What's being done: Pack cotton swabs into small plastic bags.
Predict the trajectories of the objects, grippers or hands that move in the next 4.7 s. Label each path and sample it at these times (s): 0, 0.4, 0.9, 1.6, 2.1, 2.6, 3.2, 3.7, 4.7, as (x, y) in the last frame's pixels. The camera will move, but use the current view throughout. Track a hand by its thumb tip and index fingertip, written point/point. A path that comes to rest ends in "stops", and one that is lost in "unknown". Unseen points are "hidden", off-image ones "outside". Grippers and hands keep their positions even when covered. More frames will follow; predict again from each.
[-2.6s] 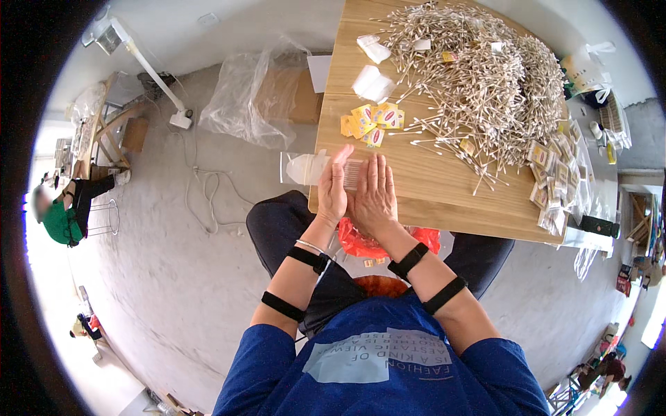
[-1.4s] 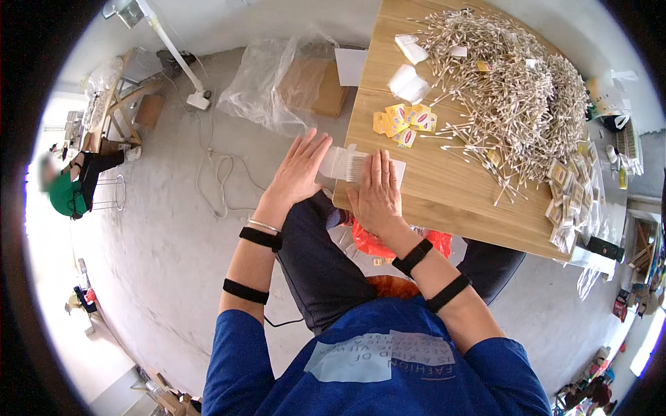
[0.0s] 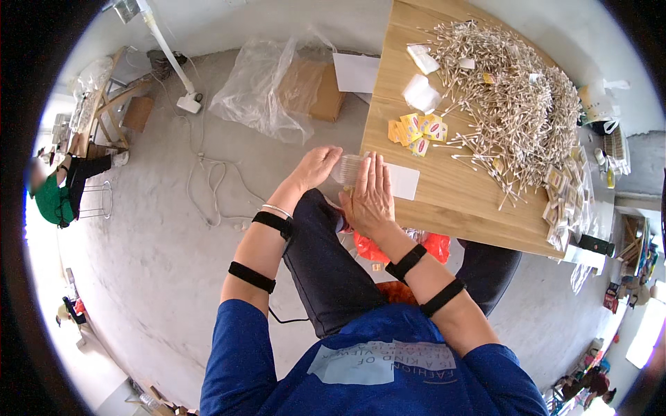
yellow label card: hidden hidden hidden hidden hidden (431, 131) (422, 139) (368, 175) (367, 172)
right hand: (342, 194)/(368, 158) (338, 195)/(362, 158) (335, 195)/(360, 158) (334, 196)/(357, 157) (335, 195)/(355, 155) (429, 134)/(436, 119) (420, 135)/(421, 134) (369, 172)/(374, 163) (370, 165)/(374, 154)

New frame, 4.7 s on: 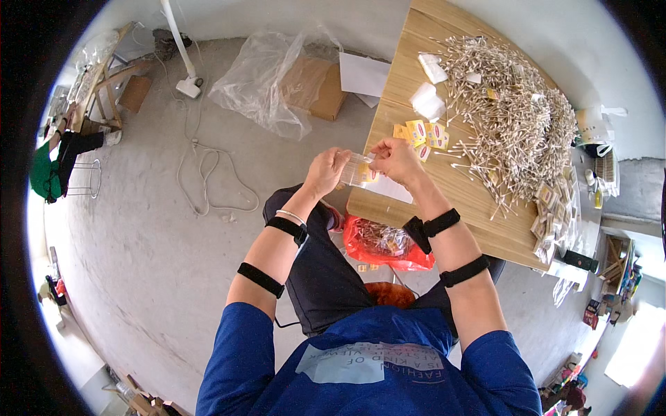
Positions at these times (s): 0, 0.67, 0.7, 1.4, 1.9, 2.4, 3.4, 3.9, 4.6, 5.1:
small clear plastic bag: (356, 170) (353, 170) (353, 170) (354, 171) (350, 169) (353, 169) (346, 166) stops
yellow label card: (366, 173) (359, 172) (359, 172) (356, 175) (350, 172) (351, 171) (344, 168) stops
bunch of cotton swabs: hidden hidden hidden hidden hidden hidden (478, 173) (448, 184) (435, 197) (438, 196)
small yellow paper tag: (493, 177) (493, 177) (493, 177) (493, 177) (493, 177) (493, 177) (488, 192) (485, 199) (468, 193) (484, 180)
left hand: (349, 151)/(340, 162) (347, 151)/(341, 163) (348, 151)/(341, 162) (347, 151)/(342, 163) (346, 152)/(343, 161) (344, 150)/(343, 158) (338, 149)/(329, 141) (425, 208)/(443, 188) (416, 207)/(420, 185) (415, 195)/(416, 182)
right hand: (369, 166)/(373, 155) (366, 169)/(368, 155) (365, 166)/(369, 152) (358, 166)/(361, 153) (359, 166)/(358, 153) (362, 191)/(362, 173) (462, 175)/(475, 158) (441, 212)/(448, 190) (457, 190)/(462, 180) (473, 180)/(476, 177)

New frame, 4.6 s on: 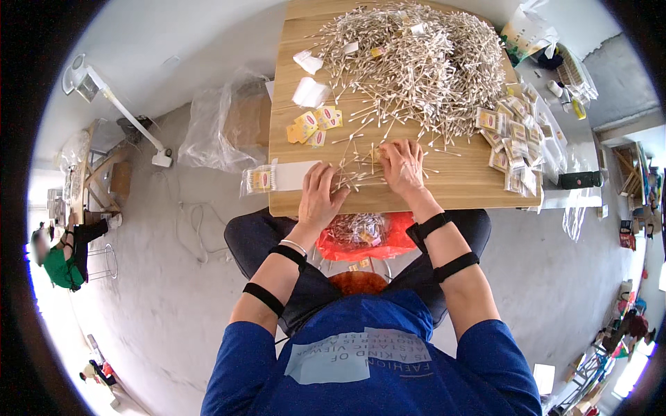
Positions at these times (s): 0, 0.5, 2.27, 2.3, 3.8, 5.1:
bunch of cotton swabs: (359, 174) (361, 172) (353, 175) (353, 175) (342, 173) (340, 176)
small yellow paper tag: (377, 155) (390, 135) hidden hidden hidden hidden
left hand: (344, 191)/(336, 169) (336, 180)/(333, 168) (328, 176)/(329, 167) (327, 175)/(328, 166) (334, 187)/(330, 173) (336, 189)/(334, 173)
right hand: (383, 158)/(383, 146) (396, 142)/(398, 137) (392, 143)/(390, 136) (392, 145)/(389, 138) (358, 173)/(356, 166) (355, 170)/(358, 165)

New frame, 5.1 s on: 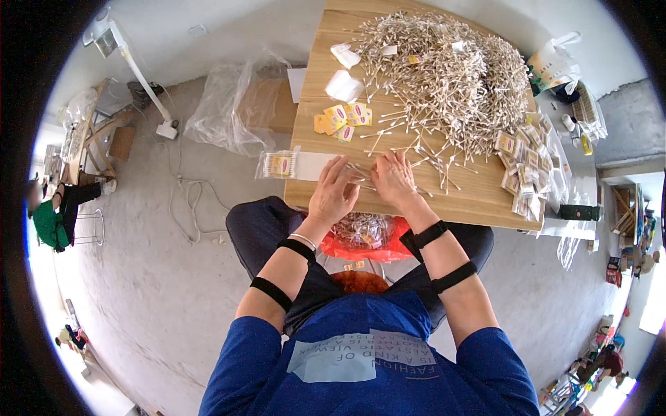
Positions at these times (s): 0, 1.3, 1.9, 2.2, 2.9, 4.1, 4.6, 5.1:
left hand: (354, 186)/(355, 170) (362, 250)/(365, 242) (344, 193)/(346, 169) (351, 189)/(352, 162) (355, 191)/(359, 166) (356, 195)/(356, 171) (358, 193)/(354, 163) (357, 191)/(352, 162)
right hand: (375, 170)/(378, 166) (379, 210)/(379, 208) (369, 192)/(369, 178) (390, 192)/(389, 180) (408, 182)/(409, 174) (379, 154)/(375, 147) (373, 169)/(369, 159) (410, 164)/(410, 155)

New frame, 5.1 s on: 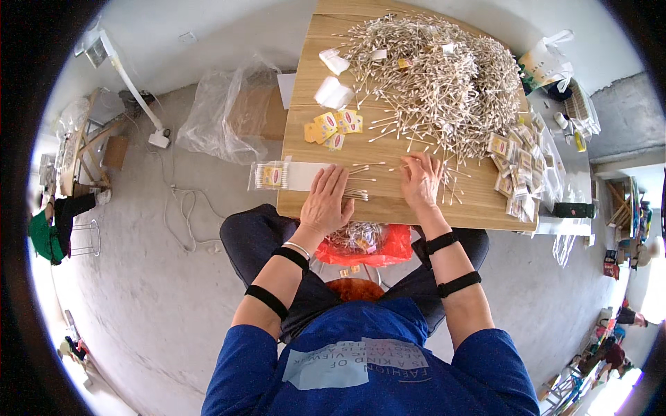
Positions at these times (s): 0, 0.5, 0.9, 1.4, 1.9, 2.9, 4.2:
bunch of cotton swabs: (355, 186) (355, 185) (343, 188) (340, 189) (347, 182) stops
left hand: (350, 199)/(344, 170) (351, 199)/(344, 167) (332, 189)/(322, 161) (325, 188)/(320, 166) (330, 180)/(327, 160) (325, 175)/(327, 157) (311, 172)/(325, 155)
right hand: (402, 169)/(402, 161) (370, 170)/(365, 164) (346, 209)/(354, 176) (342, 214)/(348, 179) (350, 191)/(364, 158) (361, 176)/(368, 149) (350, 193)/(358, 158)

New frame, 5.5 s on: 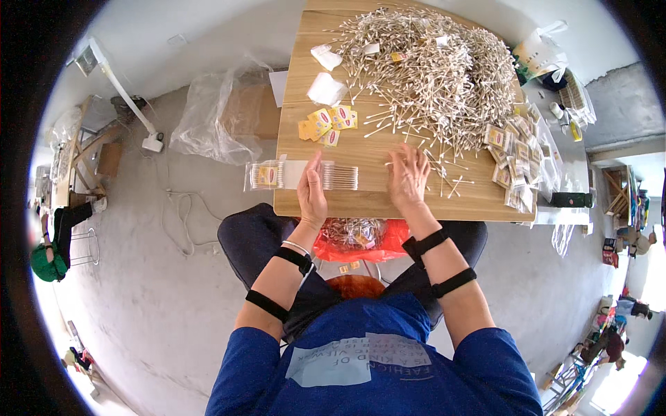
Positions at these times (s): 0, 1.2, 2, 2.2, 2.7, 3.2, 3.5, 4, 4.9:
left hand: (310, 169)/(318, 152) (319, 166)/(326, 153) (316, 167)/(321, 151) (318, 167)/(323, 150) (317, 168)/(323, 150) (319, 167)/(324, 150) (331, 169)/(329, 152) (315, 167)/(324, 150) (317, 165)/(328, 151)
right hand: (393, 168)/(391, 153) (405, 157)/(415, 155) (359, 164)/(352, 155) (358, 168)/(351, 155) (365, 156)/(357, 143) (354, 163)/(349, 151) (382, 174)/(377, 161) (355, 164)/(359, 144) (333, 201)/(348, 164)

